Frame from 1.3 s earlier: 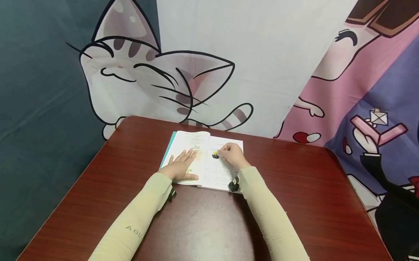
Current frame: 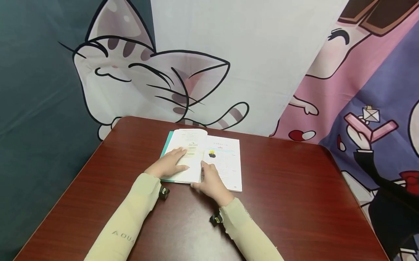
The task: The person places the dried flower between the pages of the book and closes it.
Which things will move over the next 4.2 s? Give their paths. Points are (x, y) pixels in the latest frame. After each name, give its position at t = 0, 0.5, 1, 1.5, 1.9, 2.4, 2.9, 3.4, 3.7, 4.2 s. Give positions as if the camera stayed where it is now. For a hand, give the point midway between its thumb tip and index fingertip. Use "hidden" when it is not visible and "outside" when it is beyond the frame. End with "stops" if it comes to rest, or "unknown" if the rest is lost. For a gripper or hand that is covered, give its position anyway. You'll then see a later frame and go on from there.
paperback book: (202, 159) (202, 159) (201, 158) (201, 156) (204, 155) (213, 155) (216, 157) (219, 157) (221, 158) hidden
left hand: (185, 158) (174, 150) (166, 149) (169, 145) (178, 141) (195, 139) (210, 148) (216, 154) (218, 158) unknown
right hand: (195, 173) (195, 172) (196, 172) (195, 171) (194, 167) (199, 164) (211, 152) (229, 146) (236, 148) unknown

